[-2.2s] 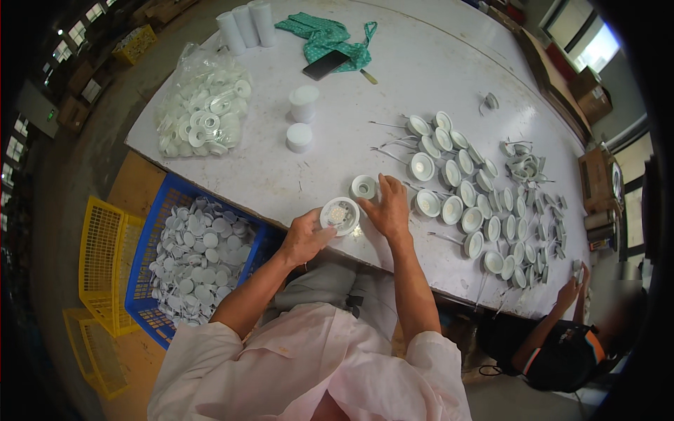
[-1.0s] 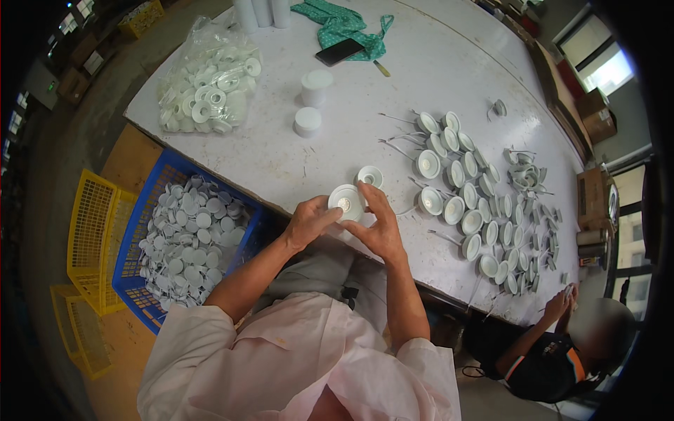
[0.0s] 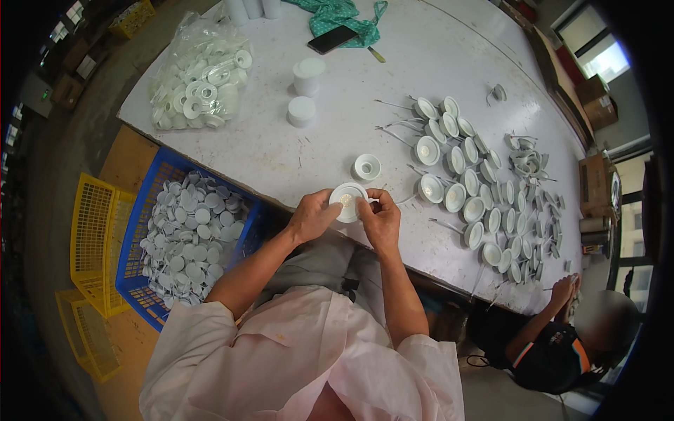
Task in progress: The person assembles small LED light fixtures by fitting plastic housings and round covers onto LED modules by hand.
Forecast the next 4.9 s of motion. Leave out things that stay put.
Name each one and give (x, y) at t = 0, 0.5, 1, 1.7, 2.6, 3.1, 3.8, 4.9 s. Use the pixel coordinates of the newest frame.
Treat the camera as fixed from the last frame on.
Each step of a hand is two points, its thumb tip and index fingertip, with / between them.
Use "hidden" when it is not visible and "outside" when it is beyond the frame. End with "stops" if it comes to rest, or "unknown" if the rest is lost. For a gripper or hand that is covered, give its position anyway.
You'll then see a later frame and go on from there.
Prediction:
white LED lamp housing with wire: (349, 202) (352, 203) (358, 204) (363, 192) (394, 133) (387, 142) stops
white LED lamp housing with wire: hidden hidden hidden hidden hidden (532, 160) (529, 161) (415, 321)
white plastic reflector cup: (348, 201) (353, 202) (361, 203) (373, 190) hidden hidden hidden hidden
left hand: (339, 207)/(342, 200) (344, 203)/(347, 203) (356, 208)/(358, 202) (359, 199)/(361, 193) (313, 190)/(318, 184) (304, 195)/(309, 188) (301, 188)/(305, 183) (393, 315)/(394, 305)
right hand: (360, 200)/(363, 197) (365, 203)/(370, 197) (372, 204)/(375, 202) (363, 210)/(373, 176) (404, 138)/(414, 118) (513, 155)/(524, 160) (531, 171)/(527, 171) (428, 318)/(437, 307)

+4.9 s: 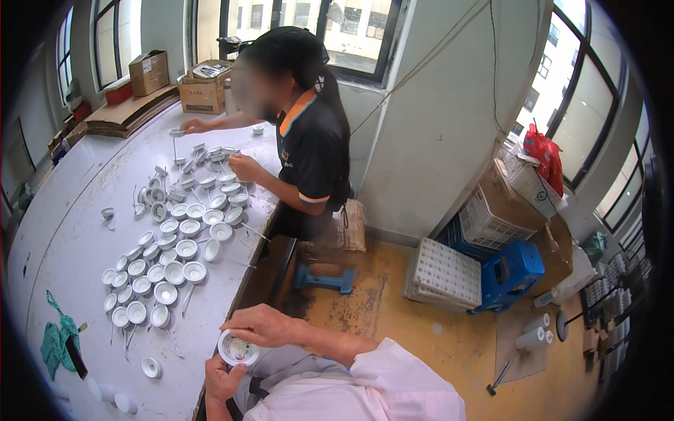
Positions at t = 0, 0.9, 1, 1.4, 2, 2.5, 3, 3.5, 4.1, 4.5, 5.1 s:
white LED lamp housing with wire: (238, 347) (229, 344) (225, 349) (221, 346) (193, 363) (196, 368) (198, 365) (199, 381) (193, 384) (175, 379) (177, 374)
white plastic reflector cup: (152, 367) (152, 367) (152, 367) (152, 367) (152, 367) (152, 367) (152, 367) (146, 364) (141, 359) (146, 356) (176, 374)
left hand: (241, 362)/(240, 357) (229, 355)/(228, 349) (227, 360)/(225, 352) (230, 358)/(228, 350) (204, 374)/(204, 368) (210, 379)/(209, 373) (212, 378)/(209, 370) (215, 391)/(212, 383) (205, 391)/(208, 384) (187, 386)/(190, 380) (186, 379)/(188, 373)
right hand: (234, 336)/(225, 328) (229, 337)/(217, 325) (226, 343)/(215, 331) (226, 339)/(214, 332) (172, 223)/(172, 216) (166, 218)/(160, 206) (165, 352)/(141, 345) (162, 369)/(138, 355) (153, 364)/(135, 351) (161, 362)/(140, 347) (186, 372)/(165, 359)

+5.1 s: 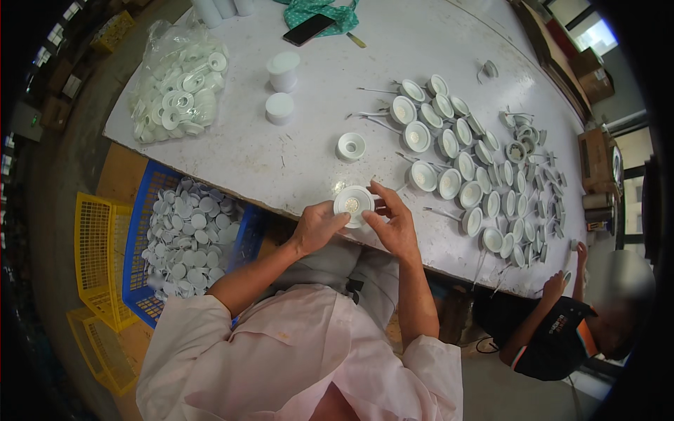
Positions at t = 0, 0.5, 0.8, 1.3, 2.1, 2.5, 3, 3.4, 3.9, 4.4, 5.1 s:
white LED lamp housing with wire: (354, 206) (358, 211) (360, 213) (364, 215) (363, 215) (363, 212) (367, 215) (366, 211) (385, 204) (378, 100) (376, 92)
white plastic reflector cup: (354, 205) (358, 210) (360, 213) (364, 214) (363, 214) (364, 212) (367, 214) (367, 210) (386, 204) (377, 100) (374, 93)
left hand: (347, 215)/(351, 211) (347, 217)/(348, 214) (348, 218)/(348, 215) (351, 221)/(349, 219) (352, 221)/(353, 218) (353, 220)/(353, 216) (354, 219)/(351, 219) (355, 215)/(356, 215) (369, 212)/(367, 215) (363, 106)/(357, 111) (360, 91)/(347, 95)
right hand: (359, 220)/(369, 186) (365, 209)/(365, 196) (364, 211)/(366, 199) (369, 215)/(371, 202) (369, 210)/(368, 203) (369, 210)/(369, 203) (372, 212)/(371, 206) (375, 220)/(387, 202) (371, 223)/(398, 188) (418, 212)/(443, 191) (511, 160)/(523, 147)

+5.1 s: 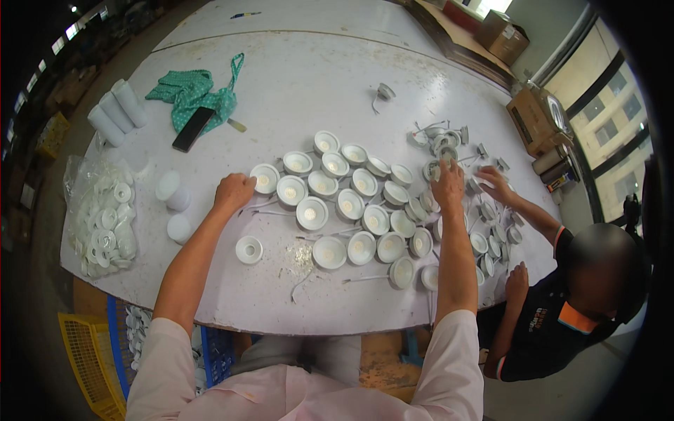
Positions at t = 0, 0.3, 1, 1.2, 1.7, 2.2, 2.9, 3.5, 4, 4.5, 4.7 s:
white LED lamp housing with wire: (434, 171) (447, 158) (442, 176) (376, 247) (318, 300) (307, 315) (270, 296) (232, 294) (237, 289) (245, 297) (245, 300)
white plastic reflector cup: (249, 249) (249, 249) (249, 249) (249, 249) (249, 249) (249, 249) (249, 249) (256, 244) (259, 249) (247, 295) (247, 298)
left hand: (253, 181)/(245, 187) (234, 199)/(231, 196) (312, 277)/(311, 247) (363, 286)/(346, 231) (310, 292)/(321, 278) (307, 298)/(309, 303) (281, 305)/(279, 287) (243, 304)/(245, 292) (244, 299)/(249, 289) (247, 299)/(256, 297) (250, 303)/(257, 295)
right hand: (436, 180)/(444, 160) (438, 177)/(438, 159) (450, 171)/(452, 161) (388, 223)/(389, 208) (343, 279)/(342, 260) (323, 297)/(324, 283) (296, 288)/(293, 275) (258, 256)/(267, 224) (264, 257)/(270, 232) (257, 314)/(250, 273) (261, 306)/(261, 270)

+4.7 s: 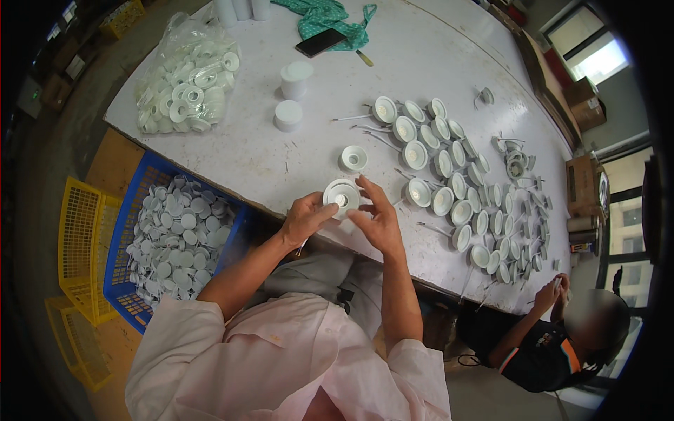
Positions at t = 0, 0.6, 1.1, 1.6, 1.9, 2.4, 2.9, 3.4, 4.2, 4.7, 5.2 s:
white LED lamp housing with wire: (341, 198) (345, 205) (347, 210) (361, 209) (374, 201) (380, 138) (387, 154) (409, 161) (427, 164) stops
white LED lamp housing with wire: (515, 168) (515, 168) (515, 168) (515, 168) (515, 168) (515, 168) (515, 168) (515, 168) (515, 168) (511, 170) (543, 186)
white plastic reflector cup: (341, 198) (344, 204) (346, 209) (361, 207) (376, 201) (382, 138) (389, 154) (412, 161) hidden hidden hidden
white LED lamp housing with wire: (419, 193) (419, 193) (419, 193) (419, 193) (419, 193) (419, 193) (419, 185) (436, 185) (447, 187) stops
left hand: (334, 207)/(339, 203) (336, 210)/(338, 206) (337, 216)/(342, 210) (350, 219)/(353, 213) (360, 211)/(360, 208) (372, 135)/(361, 137) (385, 142)/(371, 144) (407, 150)/(395, 151) (385, 210)/(391, 206) (359, 238)/(365, 235) (359, 235)/(365, 232)
right hand: (345, 213)/(359, 179) (353, 207)/(357, 198) (353, 210)/(357, 207) (367, 210)/(371, 209) (383, 206)/(387, 202) (414, 223)/(431, 211) (406, 197)/(426, 182) (425, 197)/(441, 182) (516, 181)/(520, 181) (513, 177)/(514, 182) (541, 194)/(539, 195)

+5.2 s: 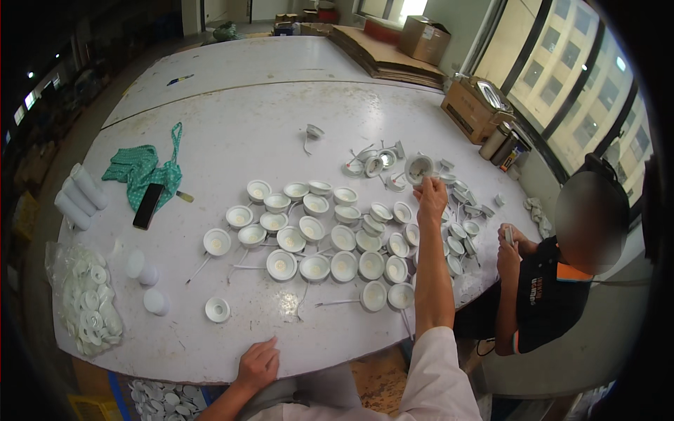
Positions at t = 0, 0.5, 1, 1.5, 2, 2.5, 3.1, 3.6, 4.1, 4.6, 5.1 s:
white LED lamp housing with wire: (420, 169) (345, 301) (303, 329) (268, 331) (223, 347) (227, 339) (234, 343) (249, 344) (255, 345) (269, 335) (275, 325)
white plastic reflector cup: (217, 309) (217, 309) (217, 309) (217, 309) (221, 304) (222, 309) (230, 345) (244, 346) (252, 348) (266, 338) (273, 328)
left hand: (274, 356)/(276, 352) (335, 325)/(322, 287) (303, 345)/(301, 335) (271, 347)/(273, 343) (227, 360)/(231, 354) (230, 350)/(233, 344) (235, 352)/(242, 347) (245, 353)/(248, 344) (249, 353)/(252, 346) (261, 339)/(267, 337) (274, 333)/(276, 324)
right hand: (424, 177)/(424, 179) (362, 293)/(362, 290) (315, 320)/(318, 309) (278, 329)/(280, 319) (229, 312)/(228, 282) (234, 315)/(233, 295) (244, 358)/(233, 324) (256, 339)/(254, 330) (260, 341)/(262, 336) (275, 330)/(278, 324) (284, 341)/(279, 308)

